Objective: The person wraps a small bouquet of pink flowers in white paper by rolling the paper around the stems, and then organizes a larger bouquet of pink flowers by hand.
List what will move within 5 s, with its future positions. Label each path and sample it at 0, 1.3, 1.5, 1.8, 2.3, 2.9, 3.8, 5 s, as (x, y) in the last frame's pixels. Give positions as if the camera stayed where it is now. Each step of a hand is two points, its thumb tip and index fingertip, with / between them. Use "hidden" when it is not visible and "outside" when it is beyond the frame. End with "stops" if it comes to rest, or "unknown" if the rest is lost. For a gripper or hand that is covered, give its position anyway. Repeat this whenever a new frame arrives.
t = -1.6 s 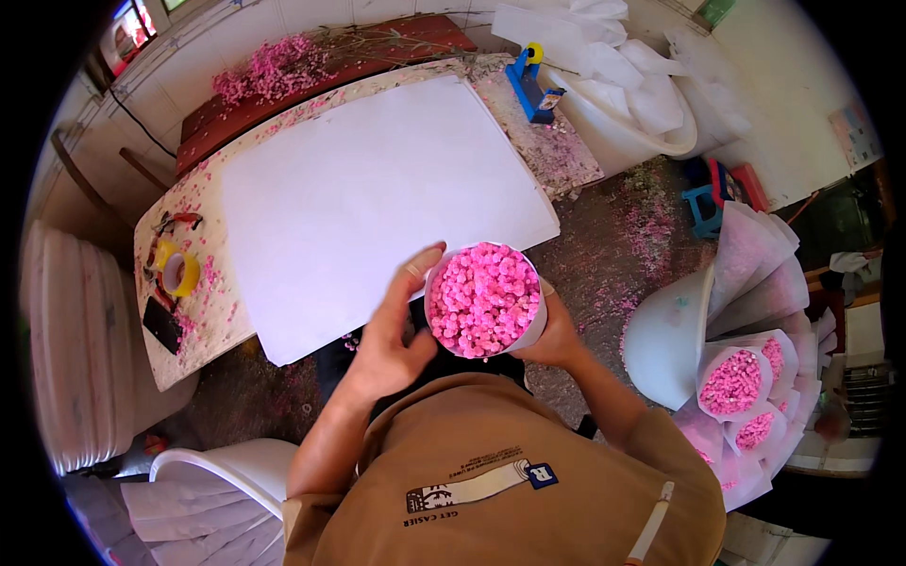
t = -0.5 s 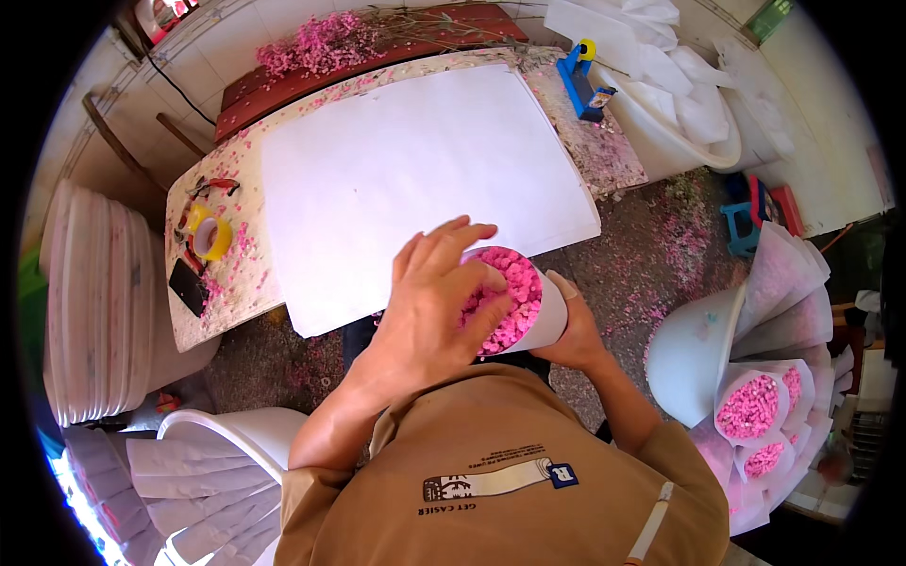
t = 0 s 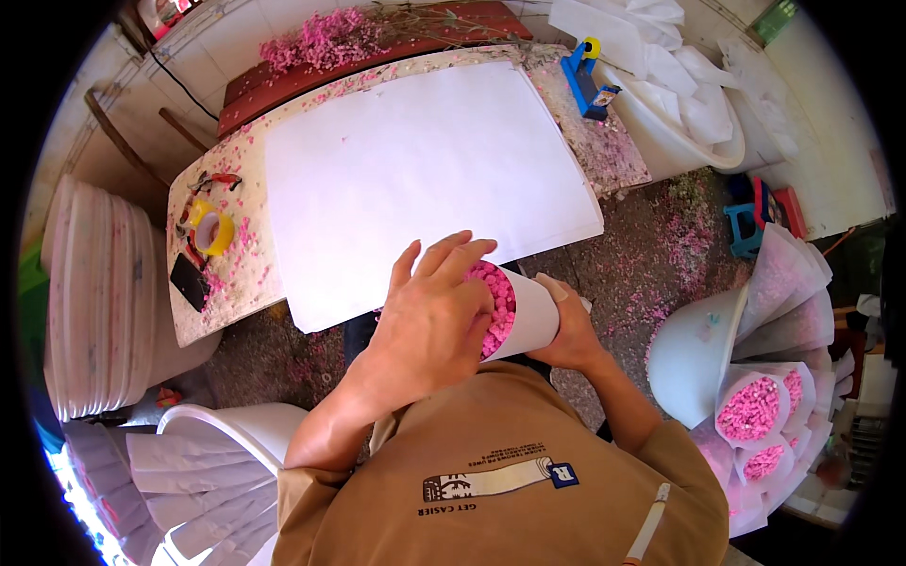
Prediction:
small pink bouquet wrapped in white paper: (512, 311) (494, 310) (510, 311) (510, 314) (510, 268) (111, 227) hidden hidden
left hand: (476, 319)/(481, 309) (474, 324)/(484, 310) (480, 331)/(492, 316) (480, 329)/(487, 315) (431, 378)/(423, 324) (126, 273)/(128, 188) unknown

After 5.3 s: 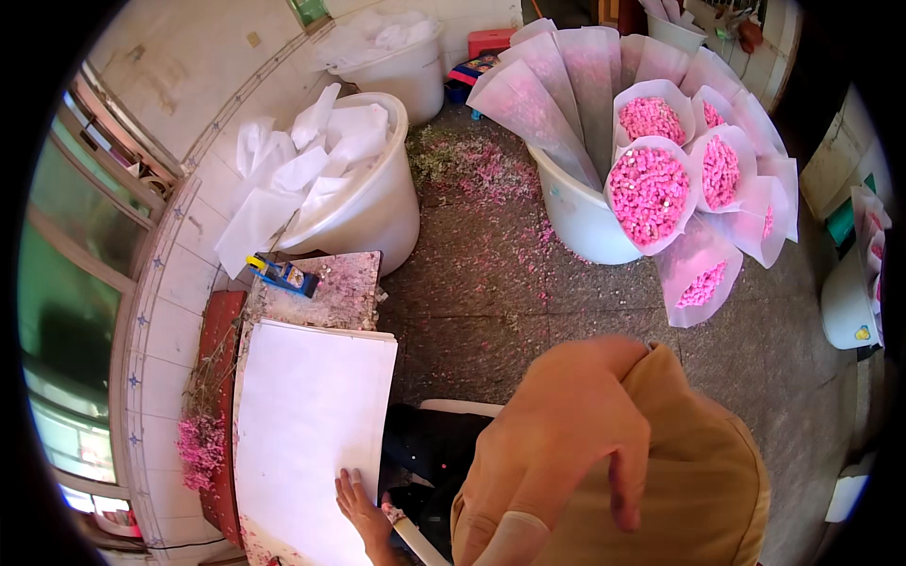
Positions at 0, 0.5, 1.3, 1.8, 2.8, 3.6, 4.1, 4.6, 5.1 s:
large bunch of pink flowers: (648, 192) (648, 192) (640, 143) (442, 433) (342, 449) (292, 522) (309, 499) (317, 482) (303, 497)
translucent white flower sleeve: (650, 197) (650, 197) (637, 148) (411, 338) (338, 448) (401, 350) (424, 342) (474, 160) (267, 169)
left hand: (387, 500)/(356, 474) (384, 498)/(357, 475) (383, 506)/(362, 489) (369, 437)/(327, 379) (338, 469)/(357, 487) (278, 469)/(264, 465) (294, 467)/(286, 468) (285, 476)/(273, 473) (363, 539)/(352, 531)
right hand: (645, 533)/outside (658, 560)/outside (617, 177)/(619, 177) (258, 548)/(139, 557) (528, 424)/(512, 417) (423, 273)/(414, 257) (414, 267)/(421, 259) (521, 51)/(523, 44) (248, 252)/(232, 226)

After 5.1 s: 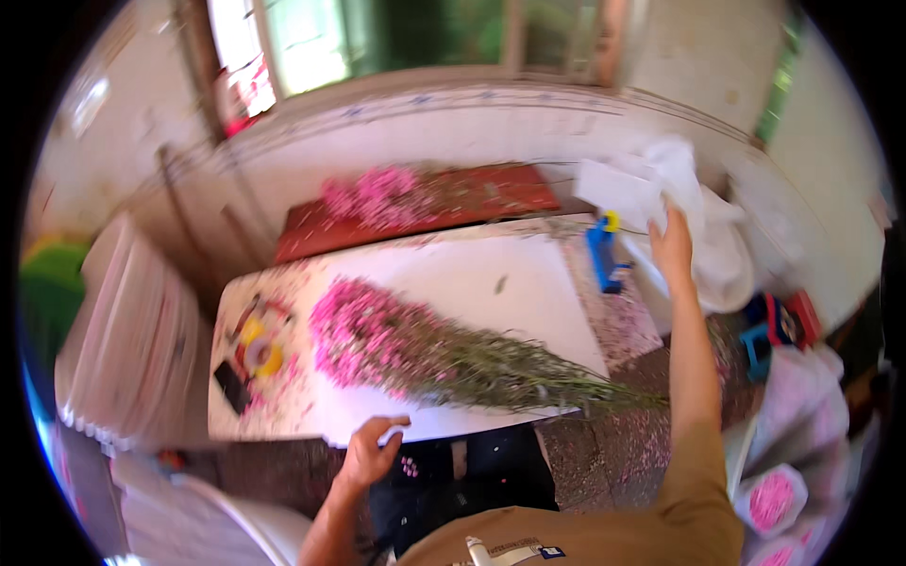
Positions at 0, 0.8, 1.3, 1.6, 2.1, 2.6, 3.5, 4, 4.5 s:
large bunch of pink flowers: (425, 354) (450, 365) (519, 379) (489, 376) (478, 387) (480, 379) (483, 384) (476, 392) (480, 398)
translucent white flower sleeve: (674, 184) (667, 226) stops
left hand: (403, 432)/(407, 418) (458, 424)/(445, 384) (469, 417)/(457, 387) (437, 428)/(424, 397) (481, 388)/(461, 387) (407, 413)/(411, 420) (480, 405)/(480, 405) (457, 399)/(460, 398) (465, 428)/(457, 417)
right hand: (650, 223)/(665, 198) (497, 397)/(504, 333) (601, 376)/(597, 358) (537, 352)/(529, 355) (513, 360)/(512, 352) (518, 353)/(528, 333) (536, 347)/(538, 333) (521, 372)/(532, 348) (519, 448)/(527, 431)

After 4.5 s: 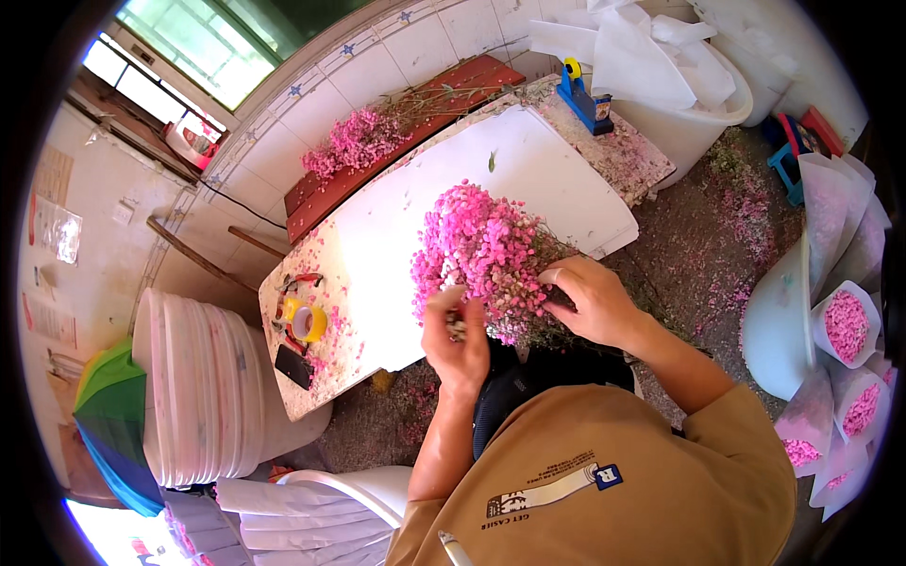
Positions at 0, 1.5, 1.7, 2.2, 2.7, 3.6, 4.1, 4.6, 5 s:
left hand: (484, 297)/(471, 288) (466, 305)/(467, 307) (477, 283)/(474, 279) (473, 288)/(474, 286) (486, 299)/(486, 297) (466, 352)/(466, 357) (450, 301)/(437, 295) (433, 298)/(426, 299) (425, 325)/(430, 324)
right hand: (551, 304)/(550, 282) (561, 276)/(548, 244) (564, 275)/(554, 242) (532, 327)/(522, 304) (535, 271)/(537, 262) (536, 282)/(533, 267) (537, 281)/(532, 268) (533, 286)/(529, 273) (530, 313)/(530, 256)

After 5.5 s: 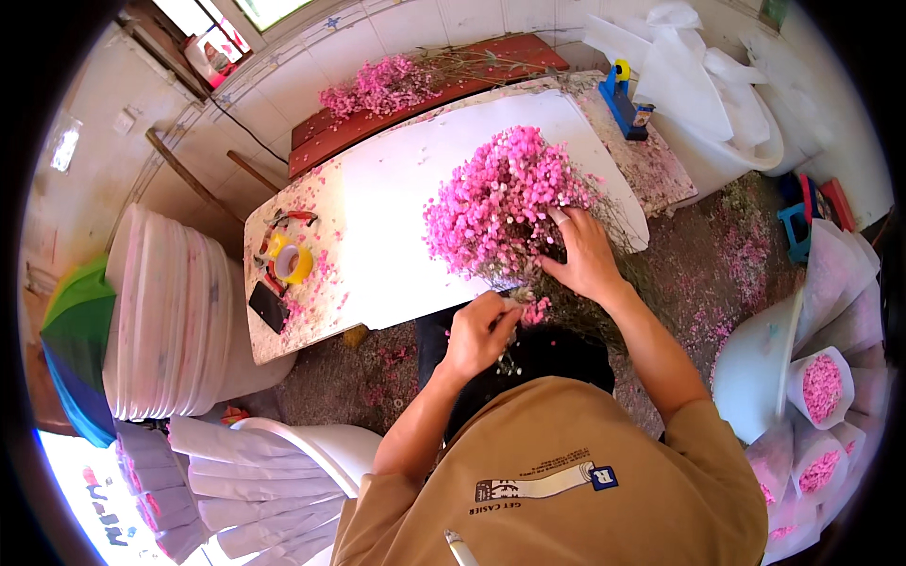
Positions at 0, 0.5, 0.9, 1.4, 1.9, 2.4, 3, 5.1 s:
large bunch of pink flowers: (510, 212) (507, 211) (507, 218) (503, 218) (506, 216) (502, 220) (504, 223) (547, 218)
left hand: (514, 313)/(513, 310) (484, 311)/(482, 310) (511, 285)/(501, 284) (508, 289)/(494, 288) (509, 275)/(494, 270) (483, 287)/(481, 281) (495, 289)/(488, 275) (538, 301)/(524, 250)
right hand: (545, 259)/(553, 208) (542, 253)/(553, 207) (538, 271)/(548, 221) (530, 263)/(543, 222) (531, 266)/(541, 226) (530, 273)/(538, 231) (527, 282)/(538, 233) (589, 268)/(602, 182)

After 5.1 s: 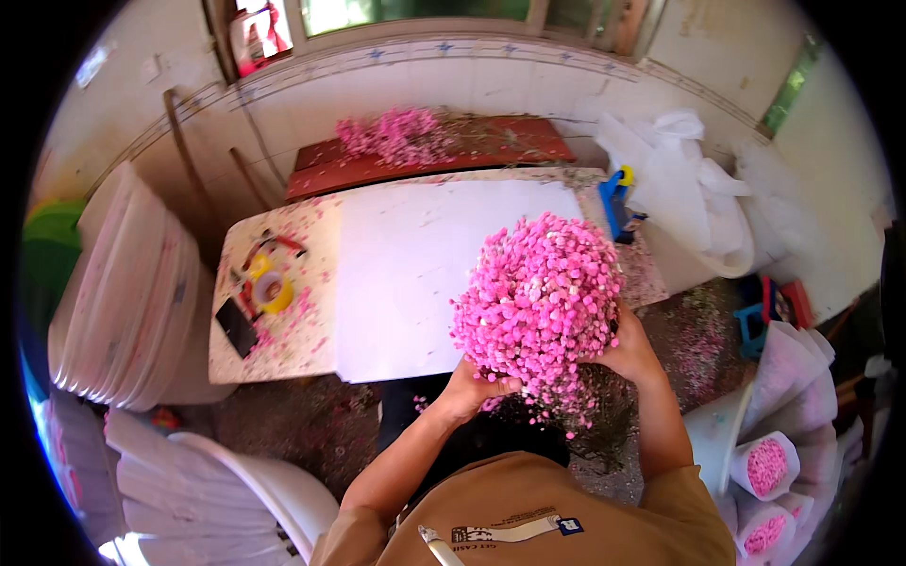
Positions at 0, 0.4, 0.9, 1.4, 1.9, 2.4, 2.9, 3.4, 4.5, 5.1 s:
large bunch of pink flowers: (541, 311) (498, 309) (523, 315) (531, 332) (503, 310) (547, 375) (554, 388) (551, 386) (541, 383) (535, 387)
left hand: (523, 385)/(512, 335) (470, 401)/(443, 357) (496, 369)/(482, 331) (478, 350)/(488, 336) (474, 374)/(471, 348) (503, 414)/(508, 395) (537, 352)/(544, 346) (538, 327)/(553, 309) (514, 327)/(513, 321) (491, 314)/(489, 315)
right hand: (571, 361)/(594, 286) (562, 346)/(585, 288) (578, 337)/(580, 276) (599, 338)/(605, 300) (555, 302)/(550, 267) (581, 396)/(582, 346) (570, 406)/(578, 359) (566, 407)/(576, 356) stops

